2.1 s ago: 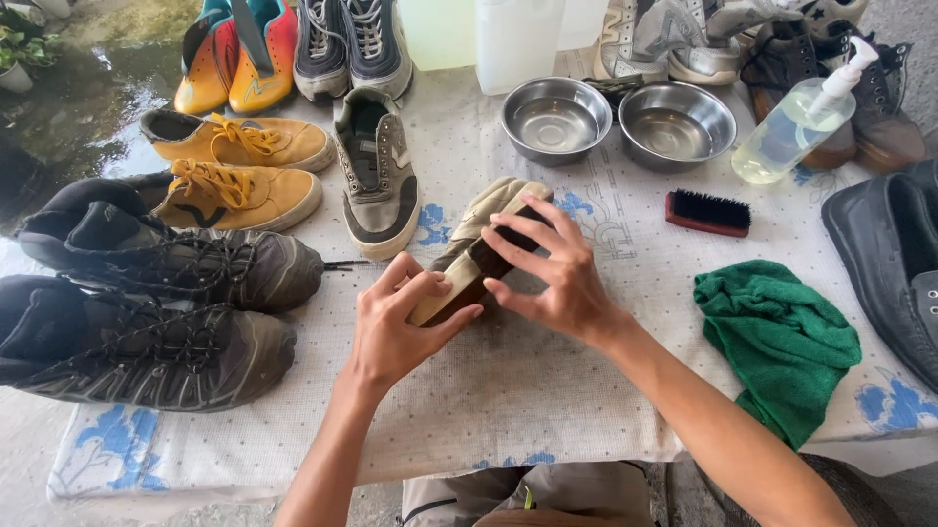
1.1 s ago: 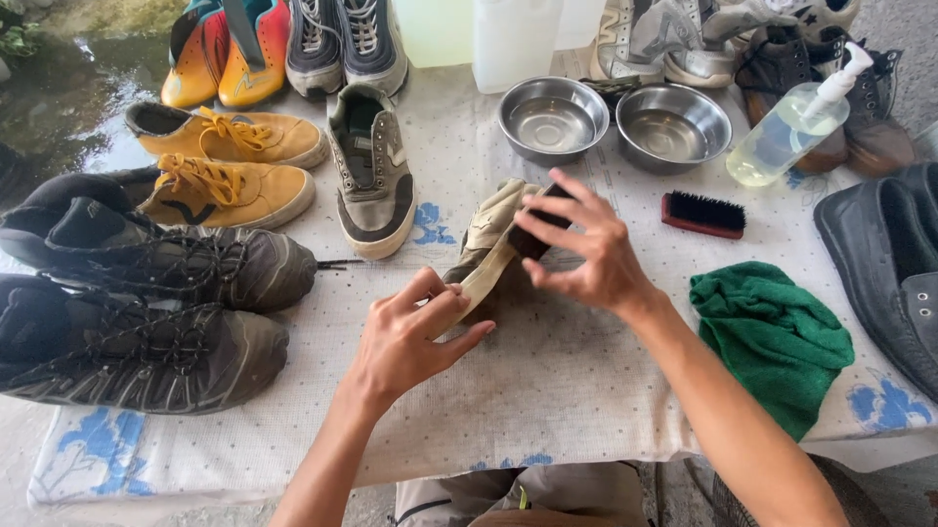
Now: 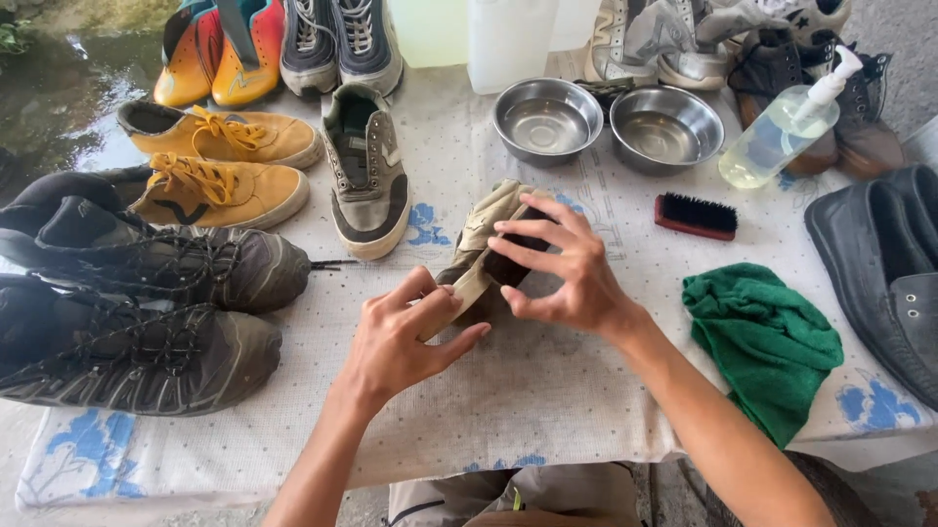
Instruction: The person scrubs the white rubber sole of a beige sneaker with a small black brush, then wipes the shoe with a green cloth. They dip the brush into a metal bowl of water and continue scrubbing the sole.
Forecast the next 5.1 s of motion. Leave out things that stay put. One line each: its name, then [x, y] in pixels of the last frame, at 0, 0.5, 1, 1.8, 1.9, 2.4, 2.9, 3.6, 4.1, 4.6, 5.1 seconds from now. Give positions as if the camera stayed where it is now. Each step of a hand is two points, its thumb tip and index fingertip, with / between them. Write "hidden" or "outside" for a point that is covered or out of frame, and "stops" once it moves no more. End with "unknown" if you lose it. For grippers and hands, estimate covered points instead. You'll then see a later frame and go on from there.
small black brush with white bristles: [519, 246] [529, 228] [513, 245] [545, 204] [525, 227] [557, 194] [555, 200] [535, 212] [555, 194] [554, 192] [507, 240]
left hand: [486, 327]/[461, 310] [486, 326]/[459, 307] [481, 319]/[451, 304] [483, 323]/[458, 307] [480, 321]/[455, 305] [481, 326]/[460, 309] [477, 315]/[452, 299] [472, 317]/[443, 301] stops
right hand: [498, 289]/[490, 250] [504, 263]/[501, 222] [489, 284]/[482, 243] [522, 237]/[521, 196] [505, 268]/[494, 230] [537, 223]/[535, 186] [528, 232]/[532, 192] [503, 251]/[510, 211] [526, 225]/[531, 184] [528, 218]/[536, 180] [483, 281]/[479, 235]

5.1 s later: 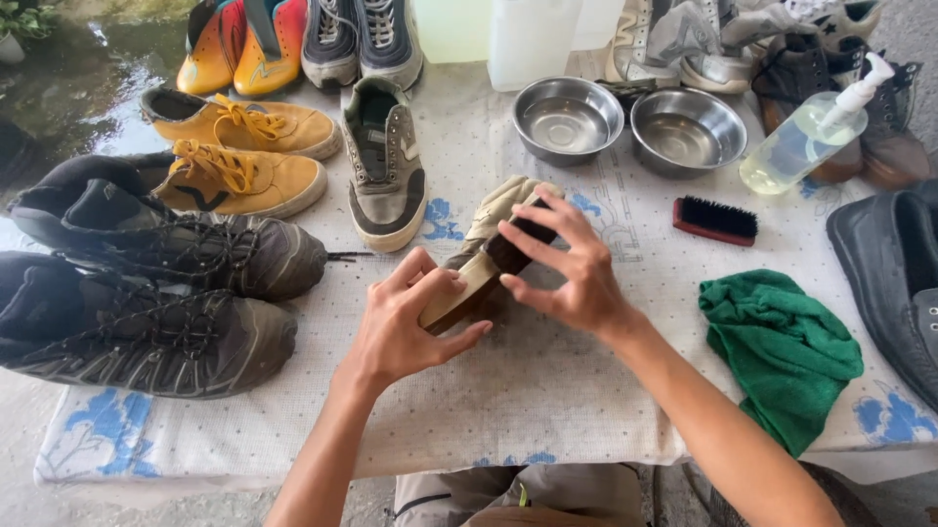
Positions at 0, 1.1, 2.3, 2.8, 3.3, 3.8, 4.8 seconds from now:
beige sneaker with cream and brown sole: [476, 263] [486, 266] [416, 338] [407, 338] stops
small black brush with white bristles: [523, 239] [564, 199] [530, 299] [528, 293] [517, 263] stops
left hand: [487, 323]/[459, 292] [490, 323]/[472, 300] [399, 392]/[401, 330] [405, 382]/[450, 279] [395, 384]/[450, 279] [398, 388]/[448, 276] [396, 382]/[442, 273]
right hand: [497, 279]/[495, 232] [541, 231]/[540, 192] [519, 329]/[517, 283] [516, 328]/[514, 283] [505, 284]/[508, 249] [513, 272]/[514, 242] [511, 281]/[513, 244]

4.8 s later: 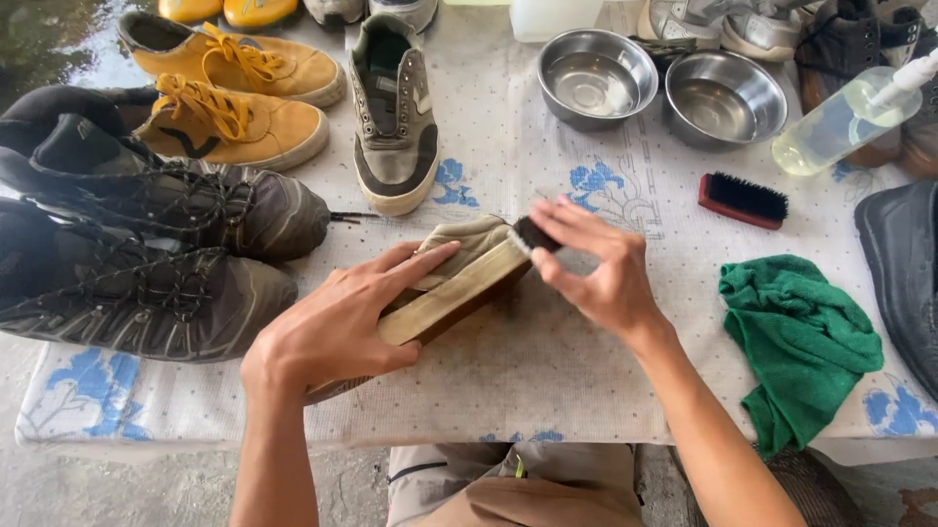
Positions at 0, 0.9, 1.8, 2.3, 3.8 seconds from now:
small black brush with white bristles: [545, 233] [553, 235] [516, 257] [513, 261] [538, 219]
right hand: [532, 254]/[536, 214] [531, 263]/[534, 221] [483, 309]/[484, 258] [476, 311]/[475, 259] [530, 228]/[517, 201]

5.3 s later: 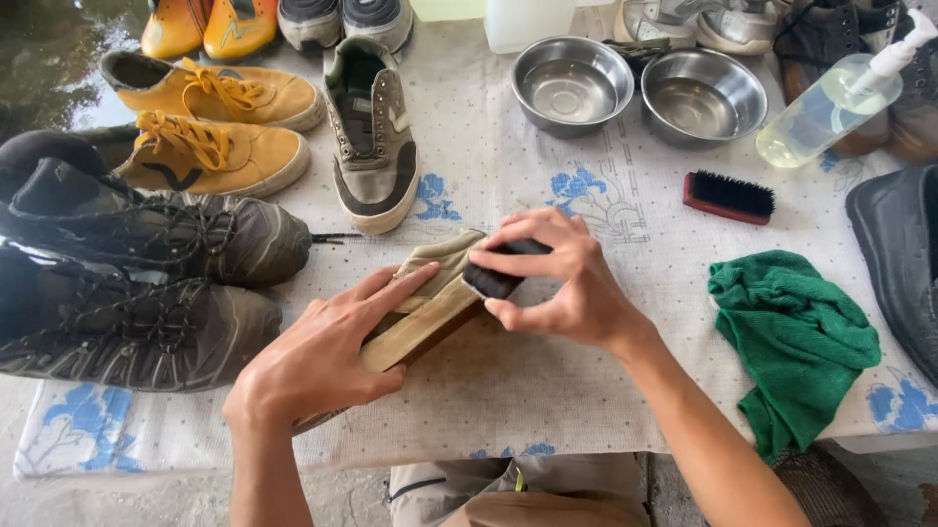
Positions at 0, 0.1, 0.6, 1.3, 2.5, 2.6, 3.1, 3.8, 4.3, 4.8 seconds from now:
small black brush with white bristles: [506, 266] [519, 240] [505, 272] [520, 266] [524, 238] [519, 233] [537, 210] [528, 234] [534, 229] [513, 236]
right hand: [488, 307]/[476, 262] [503, 266]/[496, 234] [480, 309]/[481, 261] [499, 302]/[497, 260] [518, 253]/[504, 219] [526, 248]/[501, 215] [541, 223]/[521, 187] [502, 251]/[502, 211] [511, 250]/[514, 209] [490, 269]/[489, 219]

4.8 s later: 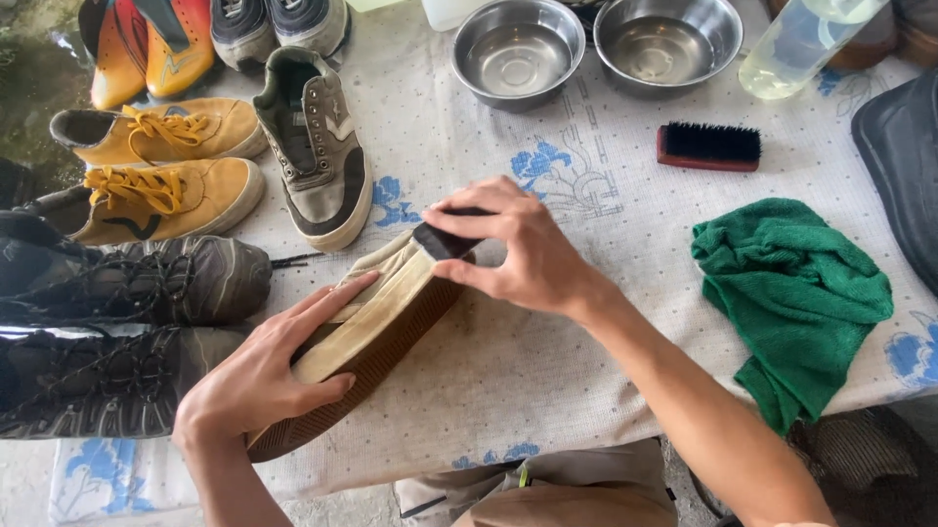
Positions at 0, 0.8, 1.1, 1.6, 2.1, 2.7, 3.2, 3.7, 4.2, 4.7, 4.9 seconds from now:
small black brush with white bristles: [454, 234] [434, 256] [451, 245] [443, 238] [435, 237] [436, 236] [446, 240] [442, 235] [455, 225] [445, 246] [447, 242]
right hand: [435, 273]/[428, 220] [415, 309]/[406, 262] [432, 286]/[427, 238] [432, 279]/[420, 229] [418, 279]/[417, 226] [426, 260]/[423, 213] [441, 266]/[436, 221] [435, 258]/[429, 213] [444, 253]/[443, 206] [437, 273]/[427, 233] [438, 261]/[426, 229]

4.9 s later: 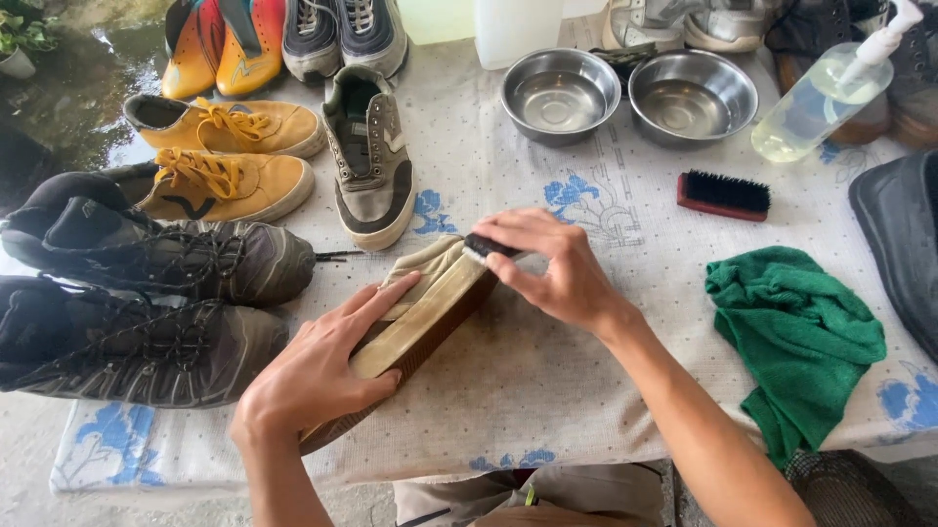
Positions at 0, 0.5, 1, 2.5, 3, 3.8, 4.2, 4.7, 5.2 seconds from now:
beige sneaker with cream and brown sole: [402, 335] [406, 337] [405, 336] [411, 337] [412, 339] [417, 336] [417, 336] [432, 349] [427, 348]
small black brush with white bristles: [495, 247] [500, 239] [502, 248] [521, 243] [539, 250] [537, 256] [527, 253] [550, 281] [559, 289]
left hand: [389, 385]/[422, 271] [390, 383]/[422, 273] [393, 381]/[422, 272] [394, 381]/[428, 276] [389, 388]/[429, 284] [401, 401]/[427, 293] [399, 407]/[410, 309] [404, 430]/[422, 339] [391, 423]/[420, 330]
right hand: [488, 262]/[475, 234] [491, 244]/[479, 223] [498, 267]/[483, 233] [513, 261]/[499, 231] [532, 279]/[515, 242] [529, 272]/[502, 236] [536, 280]/[506, 225] [543, 298]/[527, 243] [553, 304]/[536, 251]

